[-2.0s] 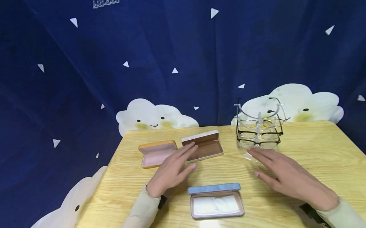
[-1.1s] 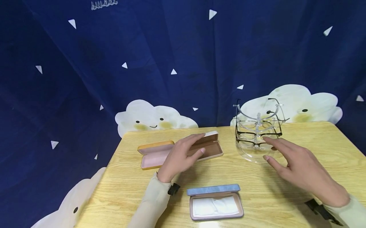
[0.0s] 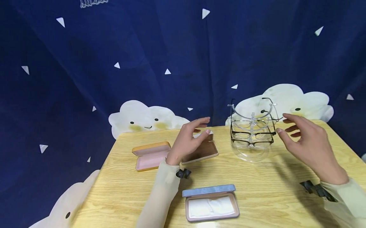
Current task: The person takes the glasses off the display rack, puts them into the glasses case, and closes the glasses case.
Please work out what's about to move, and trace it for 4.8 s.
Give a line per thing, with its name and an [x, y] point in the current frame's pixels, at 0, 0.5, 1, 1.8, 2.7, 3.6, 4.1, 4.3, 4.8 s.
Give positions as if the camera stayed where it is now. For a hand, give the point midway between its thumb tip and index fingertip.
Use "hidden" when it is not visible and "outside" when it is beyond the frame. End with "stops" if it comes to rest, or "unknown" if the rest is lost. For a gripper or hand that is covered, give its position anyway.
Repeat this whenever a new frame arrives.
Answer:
thin metal-frame glasses: [252, 124] [252, 124] [252, 124] [252, 123] [252, 122] [250, 125] [249, 127] [247, 128] [234, 132]
left hand: [212, 124] [219, 123] [225, 122] [233, 124] [233, 122] [231, 123] [230, 123] [229, 123] [218, 127]
right hand: [281, 123] [280, 117] [278, 117] [275, 117] [275, 118] [272, 119] [271, 120] [270, 120] [260, 124]

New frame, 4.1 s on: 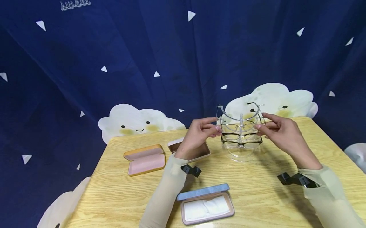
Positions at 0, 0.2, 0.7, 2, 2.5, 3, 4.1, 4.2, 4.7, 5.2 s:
thin metal-frame glasses: [238, 127] [236, 128] [225, 133] [202, 146] [202, 147] [202, 147] stops
left hand: [220, 123] [219, 123] [209, 128] [183, 144] stops
right hand: [260, 119] [259, 119] [250, 124] [220, 135] [219, 136] [220, 137] [219, 141] [219, 141] [219, 144] [219, 145]

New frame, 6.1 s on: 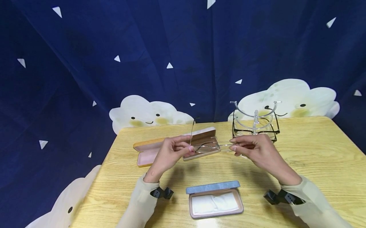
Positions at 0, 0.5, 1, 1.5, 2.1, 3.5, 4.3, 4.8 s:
left hand: [195, 143] [195, 142] [196, 144] [197, 145] [197, 145] [199, 149] stops

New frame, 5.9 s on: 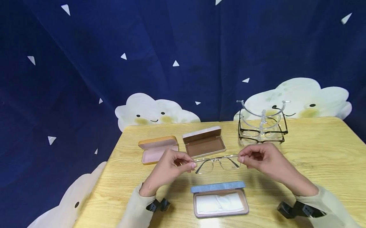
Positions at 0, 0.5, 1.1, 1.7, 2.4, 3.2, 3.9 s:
thin metal-frame glasses: [217, 162] [219, 183] [222, 208] [220, 195] [219, 191] [216, 170] [215, 171]
blue glasses case: [220, 199] [220, 199] [220, 199] [218, 190] [217, 186] [215, 166] [215, 167]
left hand: [198, 166] [198, 190] [201, 216] [202, 202] [202, 195] [202, 172] [199, 170]
right hand: [240, 159] [243, 180] [243, 204] [241, 193] [239, 188] [234, 167] [233, 169]

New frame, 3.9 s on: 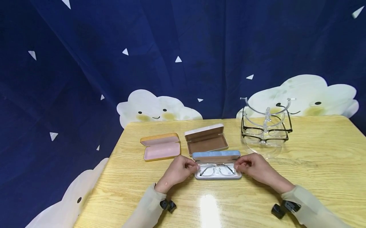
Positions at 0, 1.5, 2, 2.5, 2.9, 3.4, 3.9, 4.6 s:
left hand: [201, 168] [196, 164] [194, 159] [197, 158] [198, 159] [198, 161] [197, 163] [198, 170]
right hand: [235, 168] [238, 166] [241, 160] [239, 156] [238, 157] [237, 157] [238, 158] [239, 167]

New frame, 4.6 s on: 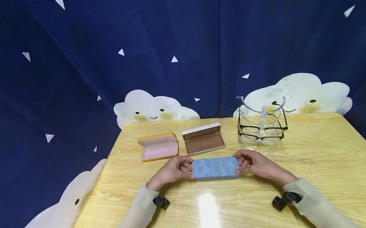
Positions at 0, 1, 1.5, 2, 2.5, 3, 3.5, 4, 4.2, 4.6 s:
blue glasses case: [216, 168] [216, 174] [222, 175] stops
left hand: [196, 169] [196, 175] [193, 158] [205, 140] [221, 132] [236, 124] [243, 123] stops
right hand: [236, 166] [238, 172] [243, 164] [269, 150] [289, 137] [293, 127] [285, 125] stops

